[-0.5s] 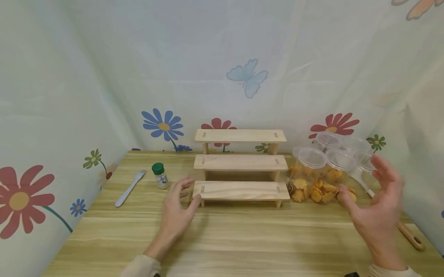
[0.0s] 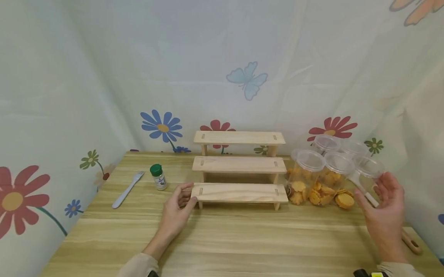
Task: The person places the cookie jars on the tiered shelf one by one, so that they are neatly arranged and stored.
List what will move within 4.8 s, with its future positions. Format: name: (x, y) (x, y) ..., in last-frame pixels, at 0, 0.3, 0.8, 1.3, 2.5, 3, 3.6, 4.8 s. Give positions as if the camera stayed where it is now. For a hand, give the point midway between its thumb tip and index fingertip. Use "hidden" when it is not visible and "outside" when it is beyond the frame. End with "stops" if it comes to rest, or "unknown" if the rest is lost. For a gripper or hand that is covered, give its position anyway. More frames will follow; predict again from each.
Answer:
tall clear jar of round cookies: (357, 183) (357, 183) (357, 184) (363, 183) (370, 119) (317, 110) (247, 107) (210, 109)
right hand: (361, 180) (349, 183) (343, 187) (346, 187) (349, 134) (301, 125) (239, 118) (208, 120)

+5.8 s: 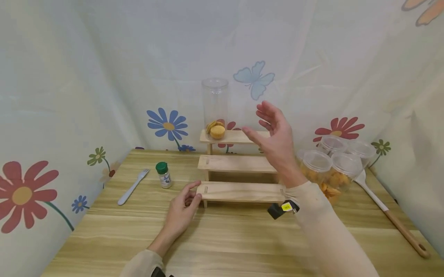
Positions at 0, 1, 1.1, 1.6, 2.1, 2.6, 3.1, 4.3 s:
tall clear jar of orange crackers: (337, 178) (337, 178) (337, 178) (337, 178) (335, 180) (336, 180) (339, 179) (368, 131)
right hand: (249, 116) (348, 163) (348, 168) (336, 178) (326, 186) (324, 188) (327, 188) (346, 144)

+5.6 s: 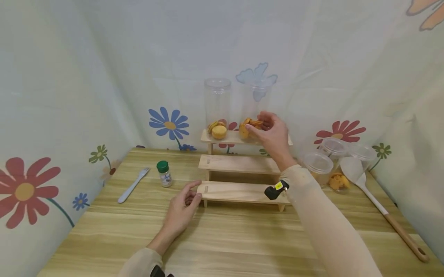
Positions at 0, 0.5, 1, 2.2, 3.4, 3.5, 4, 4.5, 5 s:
tall clear jar of mixed chocolate-swirl cookies: (313, 175) (313, 175) (313, 175) (313, 175) (310, 179) (311, 180) (317, 164) (312, 131) (288, 114)
right hand: (248, 120) (245, 122) (257, 119) (322, 164) (300, 187) (300, 187) (307, 177) (299, 141) (278, 123)

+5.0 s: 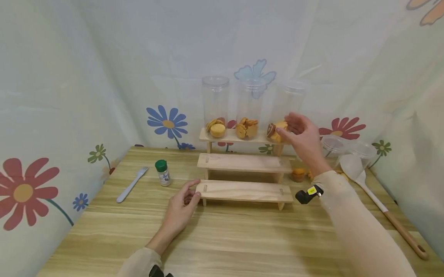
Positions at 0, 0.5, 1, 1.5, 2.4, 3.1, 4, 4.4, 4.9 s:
medium clear jar of yellow cookies: (350, 164) (350, 164) (350, 164) (350, 164) (350, 164) (350, 164) (350, 165) (358, 162) (377, 144)
right hand: (277, 121) (274, 121) (288, 120) (319, 127) (364, 142) (351, 160) (339, 170) (344, 167) (359, 154)

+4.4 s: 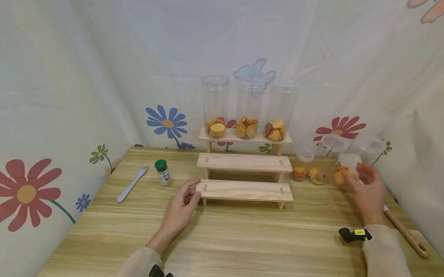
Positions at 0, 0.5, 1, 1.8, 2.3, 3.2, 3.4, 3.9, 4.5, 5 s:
medium clear jar of yellow cookies: (358, 161) (378, 144) (386, 131) (294, 127) (236, 130) (212, 138) stops
right hand: (344, 166) (360, 153) (365, 140) (282, 139) (230, 141) (208, 146) (208, 146) (212, 145) (268, 140) (323, 137)

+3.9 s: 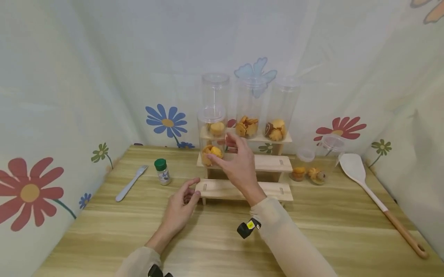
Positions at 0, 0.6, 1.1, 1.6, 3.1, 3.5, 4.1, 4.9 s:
medium clear jar of flower-shaped cookies: (325, 159) (325, 159) (325, 159) (325, 159) (325, 159) (326, 161) (340, 144) (328, 132)
right hand: (213, 144) (268, 140) (324, 136) (340, 145) (318, 166) (317, 166) (328, 151) (308, 142)

